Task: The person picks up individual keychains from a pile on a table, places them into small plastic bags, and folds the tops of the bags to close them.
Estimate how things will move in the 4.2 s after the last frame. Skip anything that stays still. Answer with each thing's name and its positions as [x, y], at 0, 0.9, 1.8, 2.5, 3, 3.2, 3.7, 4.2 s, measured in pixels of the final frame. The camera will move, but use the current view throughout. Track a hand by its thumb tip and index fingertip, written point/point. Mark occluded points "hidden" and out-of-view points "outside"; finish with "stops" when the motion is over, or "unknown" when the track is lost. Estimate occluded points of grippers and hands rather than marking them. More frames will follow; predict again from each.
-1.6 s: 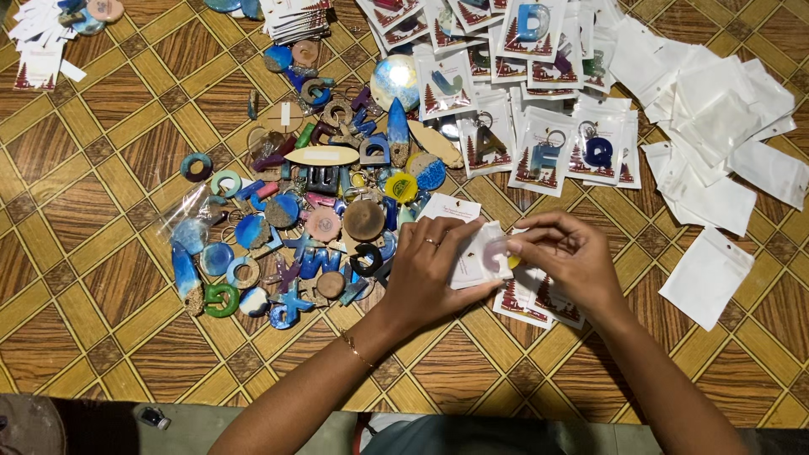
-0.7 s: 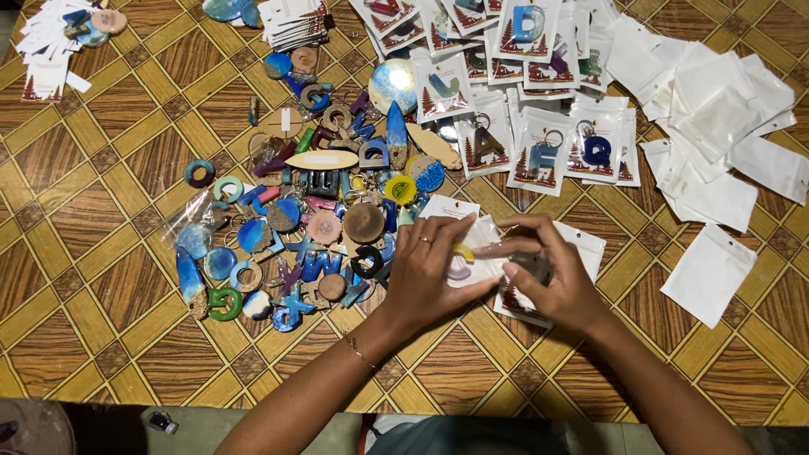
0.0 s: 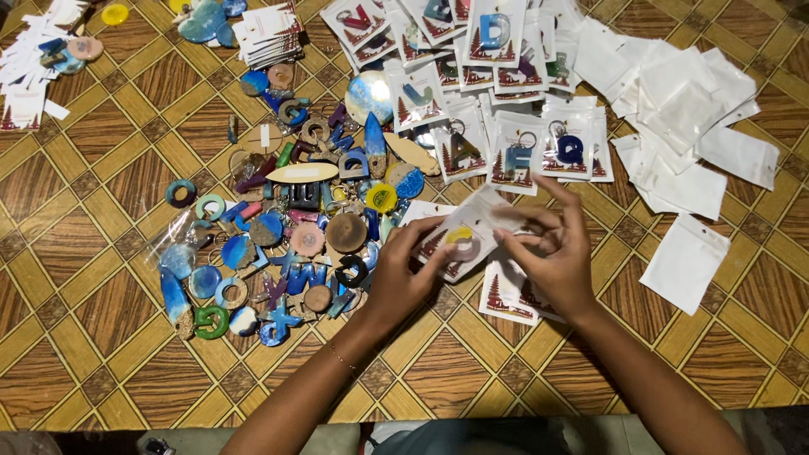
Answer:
yellow and pink letter C keychain: [461, 243] [562, 133] stops
small plastic bag with tree card: [465, 236] [561, 133] stops
small plastic bag with tree card: [544, 278] [544, 278] [460, 265] [395, 273] [392, 279] [401, 282] [396, 279] [422, 271]
purple letter I keychain: [250, 183] [250, 183] [250, 183] [250, 183] [250, 183] [245, 183] [275, 197] [491, 231]
left hand: [454, 250]/[445, 217] [445, 247]/[439, 214] [484, 298]/[452, 232] [459, 281]/[425, 227] [463, 283]/[425, 243] [461, 286]/[419, 261] [461, 285]/[421, 246] [470, 279]/[440, 227]
right hand: [498, 238]/[539, 174] [580, 167]/[589, 142] [505, 239]/[503, 195] [425, 177]/[430, 166] [278, 175]/[266, 159] [261, 193]/[241, 162] [283, 196]/[255, 172] [508, 251]/[503, 208]

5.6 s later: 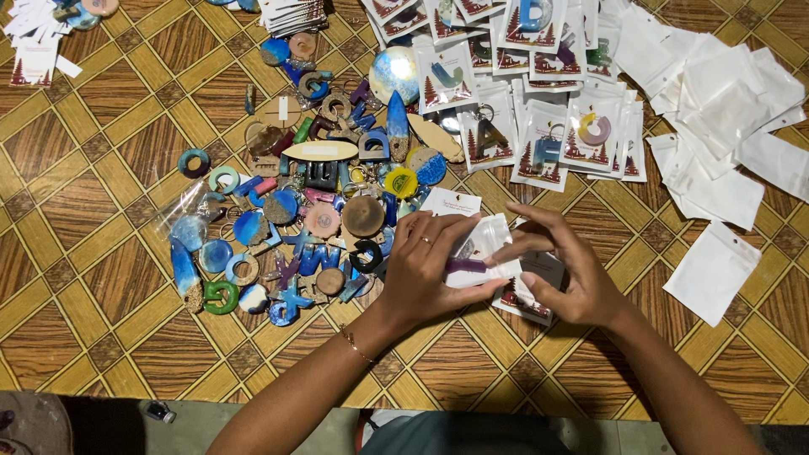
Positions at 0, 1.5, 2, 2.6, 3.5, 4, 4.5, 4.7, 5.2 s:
small plastic bag with tree card: [480, 255] [498, 201] [591, 106] [602, 72] stops
purple letter I keychain: [468, 265] [495, 221] [591, 118] [603, 82] stops
small plastic bag with tree card: [531, 288] [531, 288] [531, 288] [531, 288] [502, 249] [478, 247] [493, 266] [495, 237] [495, 229]
left hand: [500, 281]/[477, 217] [463, 232]/[458, 225] [472, 239]/[473, 210] [455, 239]/[467, 220] [480, 258]/[474, 225] [488, 279]/[463, 216] [482, 290]/[460, 279] [481, 291]/[460, 281] [487, 276]/[472, 273]
right hand: [524, 284]/[511, 205] [512, 256]/[520, 223] [598, 155]/[599, 151] [608, 138]/[607, 131] [534, 254]/[534, 244] [493, 228]/[498, 233] [345, 240]/[337, 225] [308, 257]/[291, 244] [295, 278]/[274, 257]

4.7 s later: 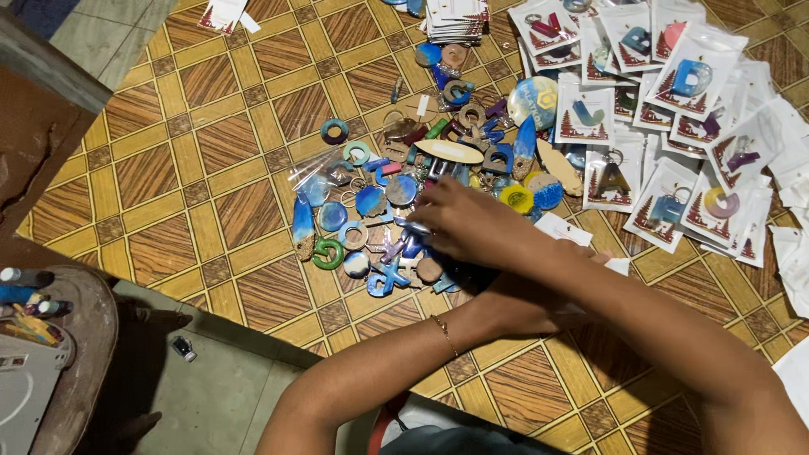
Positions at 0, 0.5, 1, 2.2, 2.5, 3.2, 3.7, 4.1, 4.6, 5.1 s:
small plastic bag with tree card: [599, 276] [595, 270] [602, 292] [664, 270] [665, 268] [658, 274] [665, 277] [663, 280] [664, 281] [674, 277]
purple letter K keychain: [392, 246] [394, 245] [457, 217] [636, 259] [640, 261] [613, 274] [608, 281] [609, 285] [619, 282] [620, 279]
left hand: [581, 322]/[554, 308] [588, 310]/[564, 304] [594, 330]/[567, 308] [616, 315]/[613, 235] [617, 308]/[609, 235] [614, 310]/[610, 243] [623, 324]/[622, 248] [623, 329]/[623, 251] [615, 332]/[630, 245] [624, 325]/[603, 271]
right hand: [431, 240]/[418, 224] [403, 256]/[391, 231] [467, 210]/[456, 189] [641, 282]/[662, 283] [653, 282]/[679, 286] [623, 294]/[647, 293] [620, 299]/[641, 302] [619, 300]/[644, 303] [631, 293]/[654, 301] [632, 290]/[657, 300]

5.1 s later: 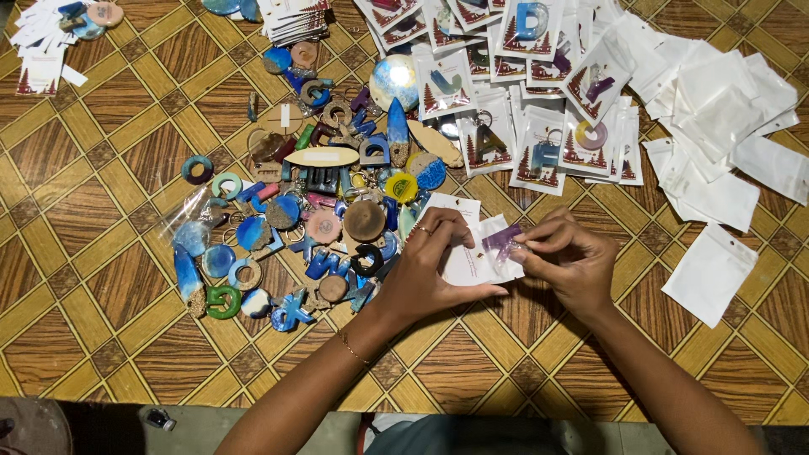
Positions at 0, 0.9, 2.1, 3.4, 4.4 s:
small plastic bag with tree card: [483, 257] [477, 256] [475, 259] [492, 260] [481, 219]
purple letter K keychain: [502, 243] [481, 246] [480, 250] [472, 270] [477, 239]
left hand: [501, 293]/[470, 246] [493, 287]/[470, 235] [497, 289]/[476, 229] [501, 302]/[485, 226] [487, 256]/[466, 246]
right hand: [511, 252]/[534, 255] [513, 261]/[512, 247] [510, 271]/[502, 245] [510, 259]/[501, 257] [503, 267]/[501, 256]

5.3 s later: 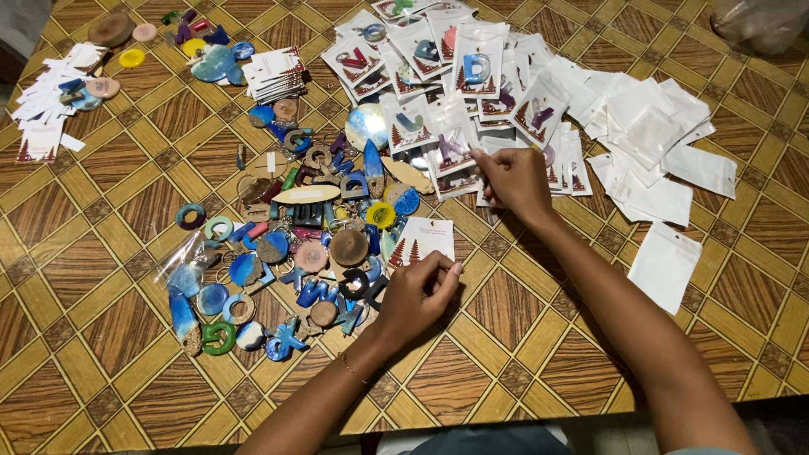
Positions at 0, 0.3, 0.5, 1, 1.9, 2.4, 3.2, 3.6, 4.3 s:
empty white plastic bag: [665, 267] [665, 267] [665, 267] [665, 267] [650, 282] [621, 341] [634, 373] stops
empty white plastic bag: hidden hidden hidden hidden [615, 193] [570, 238] [512, 265] stops
white plastic bag: hidden hidden hidden hidden hidden [619, 220] [602, 237] stops
bunch of empty white plastic bags: [645, 129] [645, 129] [645, 129] [645, 129] [645, 129] [645, 129] [658, 122] [647, 114] [666, 195]
left hand: [460, 273]/[457, 277] [461, 274]/[459, 277] [465, 280]/[462, 283] [424, 252]/[436, 258] [437, 256]/[452, 269] [444, 258]/[459, 272] [453, 267]/[463, 281] [455, 266]/[458, 280] [488, 294]/[490, 280]
right hand: [479, 155]/[480, 172] [494, 167]/[492, 185] [573, 157]/[570, 153] [671, 193]/[706, 180] [595, 237]/[596, 203] [577, 296]/[576, 270] [628, 124]/[631, 98] [585, 84]/[587, 67] [644, 149]/[654, 141]

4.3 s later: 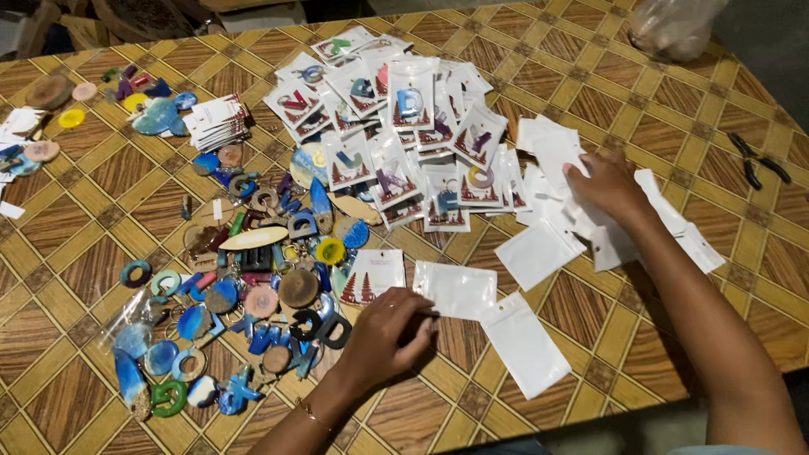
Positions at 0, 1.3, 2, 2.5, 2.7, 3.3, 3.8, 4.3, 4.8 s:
empty white plastic bag: [455, 289] [499, 290] [495, 295] [495, 295] [495, 295] [495, 295] [495, 295] hidden hidden
white plastic bag: [538, 253] [538, 253] [486, 353] [382, 383] [380, 355] [384, 280] [372, 278] [397, 288] [402, 302]
bunch of empty white plastic bags: [600, 202] [561, 234] stops
card printed with red trees: [374, 277] [374, 277] [374, 277] [374, 277] [371, 273] [436, 221] [426, 258] [420, 277] [409, 299]
left hand: [431, 323]/[431, 308] [529, 386]/[523, 334] [509, 401]/[469, 333] [422, 394]/[373, 334] [415, 375]/[378, 317] [409, 294]/[374, 240] [407, 293]/[379, 241] [424, 309]/[405, 252] [443, 327]/[431, 275]
right hand: [569, 164]/[582, 153] [576, 269]/[607, 245] [485, 347]/[483, 333] [402, 336]/[398, 318] [370, 291]/[390, 242] [455, 240]/[462, 222] [447, 271]/[447, 254] [440, 285]/[440, 275] [432, 306]/[435, 280]

